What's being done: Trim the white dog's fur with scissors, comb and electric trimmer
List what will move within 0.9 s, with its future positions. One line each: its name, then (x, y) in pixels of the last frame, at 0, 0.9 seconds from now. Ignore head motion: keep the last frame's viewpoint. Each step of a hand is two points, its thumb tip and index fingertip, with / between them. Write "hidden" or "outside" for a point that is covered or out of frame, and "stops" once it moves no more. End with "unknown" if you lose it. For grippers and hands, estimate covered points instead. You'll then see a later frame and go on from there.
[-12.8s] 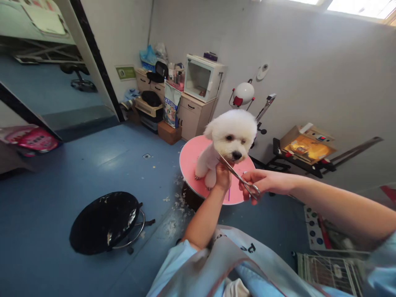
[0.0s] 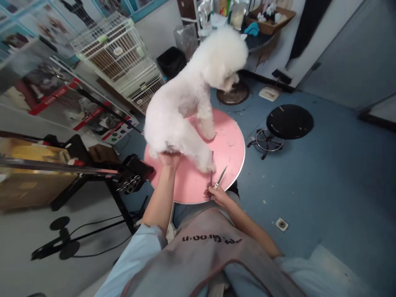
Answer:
silver grooming scissors: (219, 180) (207, 181)
purple grooming comb: (212, 172) (201, 172)
right hand: (208, 188)/(209, 189) (192, 185)/(195, 185)

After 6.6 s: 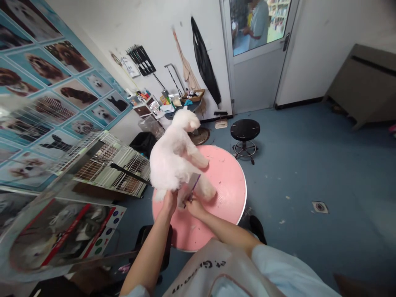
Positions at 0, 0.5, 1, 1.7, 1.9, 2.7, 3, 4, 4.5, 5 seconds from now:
silver grooming scissors: (191, 196) (201, 215) (206, 213) (219, 214) (213, 208) (226, 168) (220, 180) (219, 190) (218, 196) (219, 191)
purple grooming comb: (193, 186) (202, 205) (210, 205) (219, 208) (210, 204) (215, 174) (218, 186) (230, 177) stops
right hand: (188, 203)/(184, 204) (188, 217)/(186, 219) (194, 215)/(196, 215) (204, 219)/(206, 221) (207, 222)/(210, 223) (224, 178)/(227, 182) (221, 187)/(226, 190) unknown

